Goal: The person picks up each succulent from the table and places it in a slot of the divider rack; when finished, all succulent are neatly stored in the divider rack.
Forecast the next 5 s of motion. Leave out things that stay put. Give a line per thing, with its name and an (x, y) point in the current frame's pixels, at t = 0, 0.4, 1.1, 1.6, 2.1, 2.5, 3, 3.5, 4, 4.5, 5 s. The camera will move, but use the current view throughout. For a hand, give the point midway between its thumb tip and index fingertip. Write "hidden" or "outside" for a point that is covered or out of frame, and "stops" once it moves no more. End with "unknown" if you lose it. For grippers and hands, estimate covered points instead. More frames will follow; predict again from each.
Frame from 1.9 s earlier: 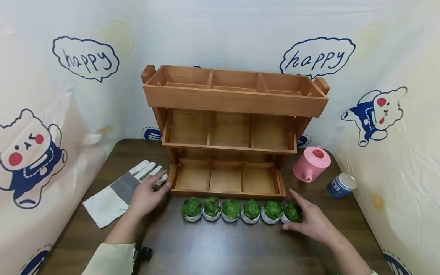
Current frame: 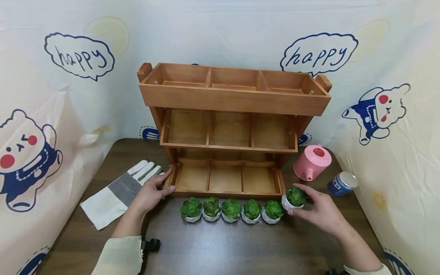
green succulent in white pot: (294, 199) (293, 191) (287, 174) (272, 172) (260, 175) (256, 178) (254, 180) stops
right hand: (285, 199) (285, 192) (280, 177) (265, 174) (252, 177) (247, 179) (246, 182) (246, 185) (248, 183) (253, 183) (258, 186)

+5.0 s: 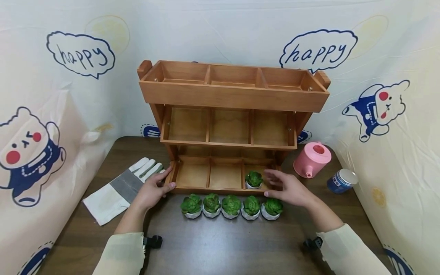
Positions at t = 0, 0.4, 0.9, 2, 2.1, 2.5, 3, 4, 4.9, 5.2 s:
green succulent in white pot: (272, 208) (272, 208) (272, 208) (273, 208) (273, 208) (274, 207) (274, 204) (269, 196) (255, 189) (248, 186)
right hand: (258, 183) (262, 187) (265, 194) (263, 209) (263, 210) (264, 209) (265, 206) (261, 198) (245, 191) (238, 188)

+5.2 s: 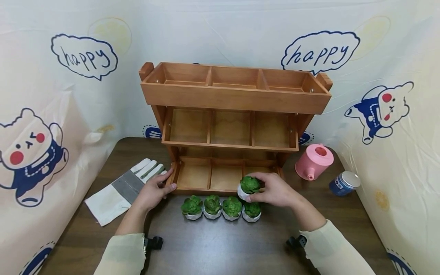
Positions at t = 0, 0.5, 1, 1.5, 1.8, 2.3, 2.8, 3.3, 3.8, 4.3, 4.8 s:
green succulent in white pot: (249, 188) (237, 182) (227, 179) (222, 178) stops
right hand: (239, 190) (228, 184) (217, 180) (211, 179) (210, 180) (210, 181) (210, 180) (213, 179) (220, 178) (228, 181) (235, 191)

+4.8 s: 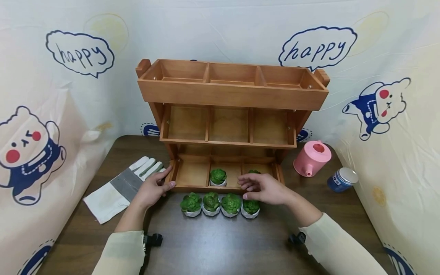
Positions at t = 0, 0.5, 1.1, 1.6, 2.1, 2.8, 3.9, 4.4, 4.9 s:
green succulent in white pot: (250, 208) (250, 208) (250, 208) (250, 206) (251, 206) (252, 205) (248, 195) (242, 188) (234, 184)
right hand: (234, 188) (245, 196) (246, 206) (245, 207) (245, 206) (246, 204) (242, 194) (236, 189) (228, 185)

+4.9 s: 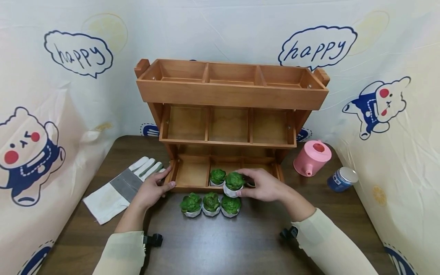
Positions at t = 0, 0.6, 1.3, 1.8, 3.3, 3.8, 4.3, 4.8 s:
green succulent in white pot: (234, 184) (221, 179) (206, 173) (192, 172) (181, 175) stops
right hand: (227, 185) (216, 179) (199, 173) (185, 172) (174, 176) (176, 175) (181, 172) (186, 173)

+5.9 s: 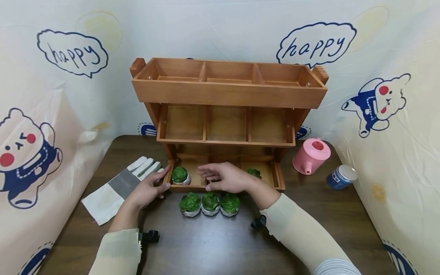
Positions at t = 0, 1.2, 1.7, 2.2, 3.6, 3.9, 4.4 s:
green succulent in white pot: (230, 204) (230, 204) (230, 204) (230, 204) (239, 202) (243, 195) (249, 184)
right hand: (195, 179) (219, 195) (223, 202) (222, 204) (232, 202) (235, 197) (241, 187)

